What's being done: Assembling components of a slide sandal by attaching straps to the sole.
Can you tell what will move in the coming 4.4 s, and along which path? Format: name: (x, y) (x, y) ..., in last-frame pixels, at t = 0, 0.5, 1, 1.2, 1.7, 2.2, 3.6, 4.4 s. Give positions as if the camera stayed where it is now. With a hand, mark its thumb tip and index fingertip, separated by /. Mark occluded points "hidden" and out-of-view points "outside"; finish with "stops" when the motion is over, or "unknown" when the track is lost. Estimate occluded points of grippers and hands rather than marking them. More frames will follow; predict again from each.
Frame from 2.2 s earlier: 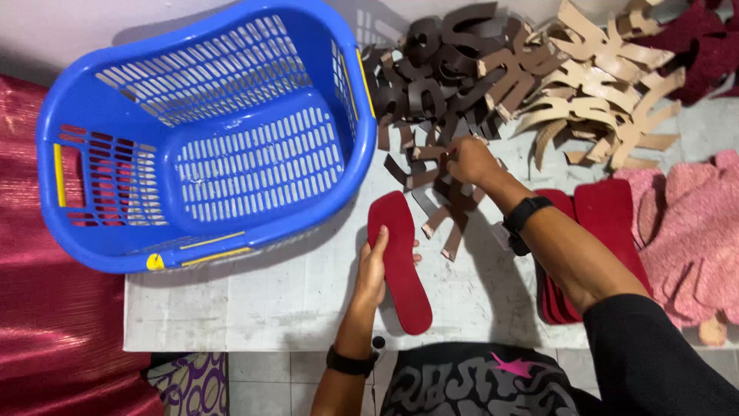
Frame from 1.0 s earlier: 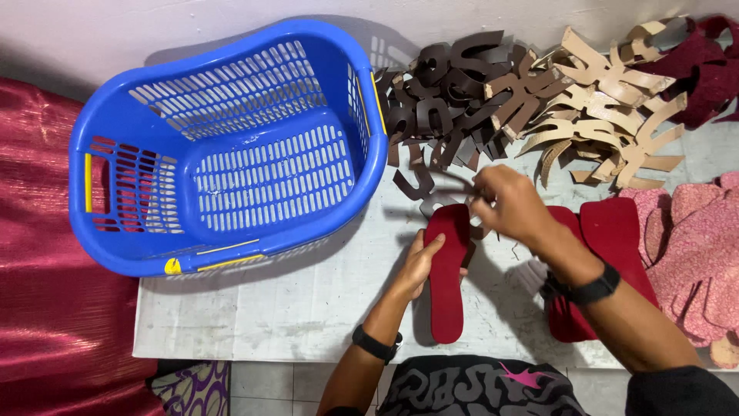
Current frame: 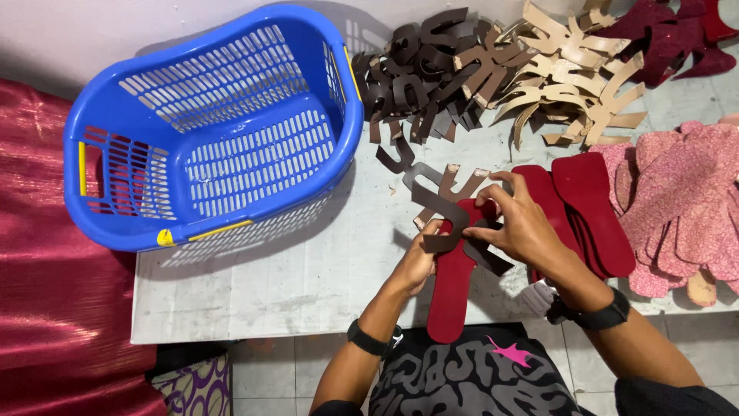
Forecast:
red sandal insole: (454, 270) (456, 282) (453, 289) (452, 292) (455, 293) (448, 298) (435, 294) (432, 266)
dark brown H-shaped strap: (460, 224) (466, 239) (466, 252) (467, 255) (468, 259) (460, 260) (439, 259) (439, 243)
left hand: (446, 229)/(458, 221) (453, 250)/(454, 240) (448, 268)/(423, 225) (452, 272)/(438, 228) (426, 285)/(448, 241) (440, 254)/(446, 241) (422, 254)/(425, 244) (418, 239)/(415, 223)
right hand: (466, 236)/(483, 202) (478, 248)/(498, 234) (478, 253)/(488, 254) (480, 258)/(494, 258) (480, 260)/(499, 258) (468, 260)/(486, 255) (447, 259)/(458, 250) (464, 227)/(459, 205)

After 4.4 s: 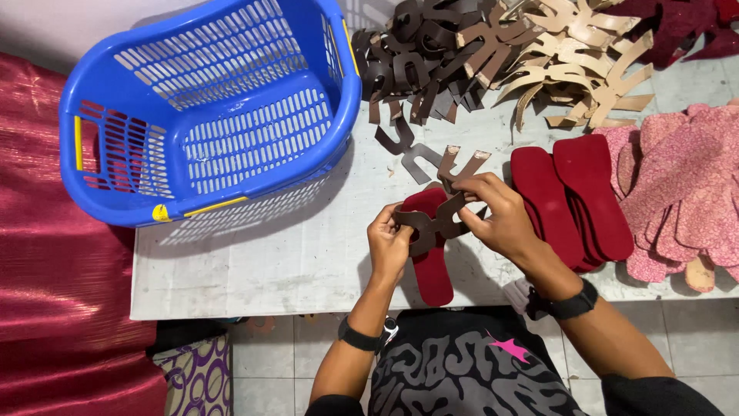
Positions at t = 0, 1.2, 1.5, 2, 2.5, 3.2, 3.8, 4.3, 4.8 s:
red sandal insole: (428, 247) (419, 253) (418, 255) (422, 264) (417, 263) (451, 240) (444, 241) (456, 233) (458, 234)
dark brown H-shaped strap: (436, 224) (446, 238) (439, 240) (436, 242) (435, 237) (447, 229) (429, 209) (436, 205) (436, 207)
left hand: (415, 221)/(413, 204) (422, 223)/(420, 211) (423, 222)/(421, 211) (424, 228)/(427, 219) (416, 225)/(422, 214) (416, 207)/(425, 208) (402, 188)/(407, 181) stops
right hand: (461, 207)/(458, 184) (452, 216)/(443, 212) (442, 224)/(438, 216) (438, 225)/(435, 217) (436, 218)/(435, 213) (439, 209)/(444, 204) (471, 181)/(475, 170) (451, 221)/(455, 183) (449, 225)/(454, 189)

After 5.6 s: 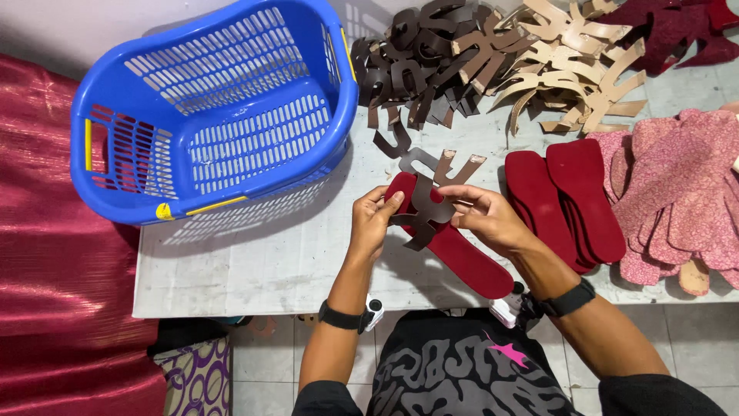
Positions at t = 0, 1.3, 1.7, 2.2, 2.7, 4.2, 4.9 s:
red sandal insole: (450, 240) (484, 251) (513, 248) (575, 232) (591, 218) (571, 252) (573, 254)
dark brown H-shaped strap: (426, 211) (457, 233) (484, 235) (544, 217) (564, 209) (567, 235) (566, 237)
left hand: (400, 194)/(405, 190) (437, 225)/(436, 216) (463, 232)/(465, 220) (528, 213)/(528, 200) (548, 204)/(544, 191) (561, 217)/(556, 206) (562, 216)/(550, 205)
right hand: (453, 222)/(441, 194) (470, 233)/(464, 231) (501, 232)/(499, 228) (564, 212)/(552, 214) (577, 199)/(565, 198) (577, 228)/(560, 224) (580, 223)/(560, 203)

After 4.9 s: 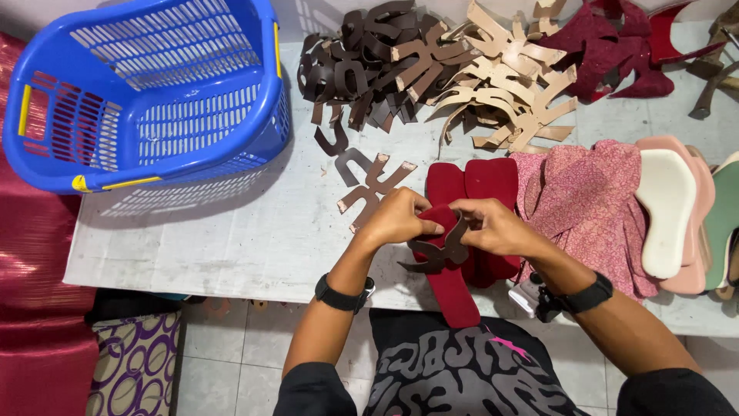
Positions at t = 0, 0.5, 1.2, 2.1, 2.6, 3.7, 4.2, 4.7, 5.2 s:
red sandal insole: (447, 268) (442, 265) (424, 249) (421, 246) (404, 251) (355, 265) (335, 262) (319, 259) (306, 250)
dark brown H-shaped strap: (443, 251) (444, 244) (449, 200) (440, 209) (417, 220) (351, 236) (331, 235) (316, 232) (303, 225)
left hand: (439, 230)/(434, 219) (440, 212)/(430, 203) (423, 231)/(407, 207) (407, 223)/(413, 213) (388, 217)/(396, 218) (339, 244)/(345, 236) (317, 241)/(325, 234) (304, 239)/(312, 232) (291, 231)/(299, 227)
right hand: (460, 239)/(446, 217) (455, 231)/(449, 213) (469, 205)/(465, 180) (456, 216)/(454, 193) (434, 223)/(427, 197) (362, 229)/(353, 210) (341, 227)/(333, 209) (324, 225)/(315, 206) (306, 217)/(298, 198)

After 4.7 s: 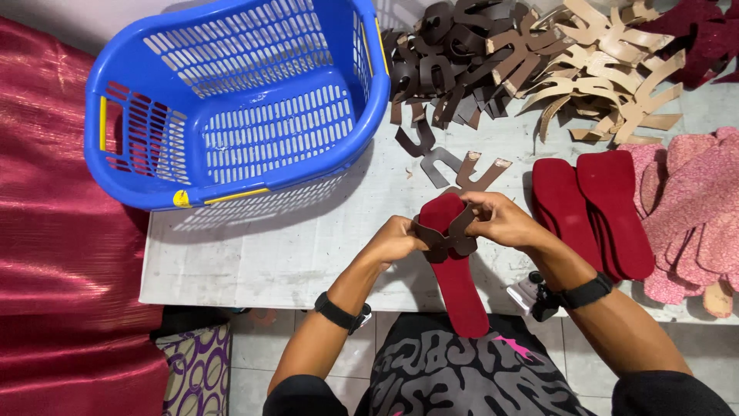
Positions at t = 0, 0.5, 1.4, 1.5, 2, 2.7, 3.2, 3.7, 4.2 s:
red sandal insole: (454, 268) (442, 260) (449, 263) (450, 266) (456, 264) (458, 267) (492, 269) (522, 264) (516, 261)
dark brown H-shaped strap: (447, 239) (436, 233) (445, 238) (446, 240) (452, 236) (452, 241) (489, 243) (516, 237) (511, 224)
left hand: (427, 247)/(435, 239) (415, 240)/(421, 235) (425, 246)/(434, 234) (426, 247)/(435, 238) (433, 244)/(439, 235) (432, 249)/(440, 241) (467, 251)/(473, 243) (493, 244)/(495, 234) (486, 233)/(490, 221)
right hand: (464, 232)/(449, 212) (449, 225)/(436, 205) (463, 229)/(455, 215) (464, 231)/(449, 210) (471, 229)/(461, 212) (472, 230)/(457, 211) (507, 233)/(493, 214) (531, 225)/(519, 213) (531, 214)/(521, 200)

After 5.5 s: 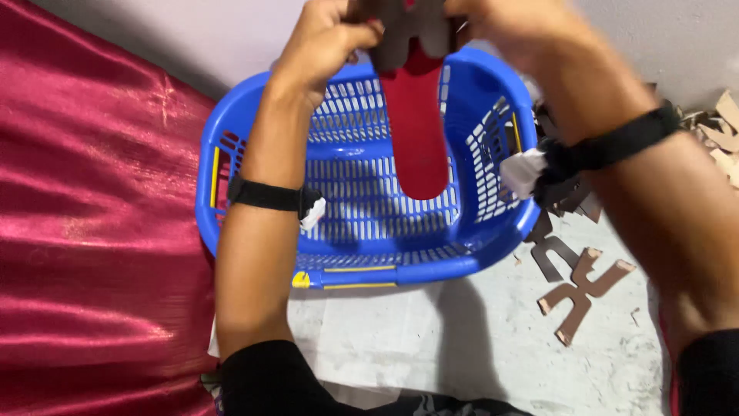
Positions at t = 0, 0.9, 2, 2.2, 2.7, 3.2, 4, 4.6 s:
red sandal insole: (413, 98) (400, 159) (329, 181) (323, 189) (318, 198) (318, 196) (319, 190) (319, 190)
dark brown H-shaped strap: (410, 29) (397, 142) (330, 158) (327, 164) (320, 174) (323, 172) (322, 163) (322, 163)
light brown H-shaped strap: (583, 291) (583, 291) (583, 291) (583, 291) (583, 291) (583, 291) (583, 291) (608, 282)
left hand: (377, 35)/(382, 27) (377, 150)/(382, 145) (287, 111)/(296, 108) (275, 123)/(284, 120) (258, 153)/(263, 151) (266, 133)/(270, 133) (571, 121)/(576, 114) (648, 334)/(653, 337)
right hand: (438, 23)/(425, 15) (409, 130)/(402, 123) (340, 152)/(335, 148) (337, 159)/(332, 156) (331, 171)/(335, 169) (338, 166)/(338, 173) outside/(707, 114) outside

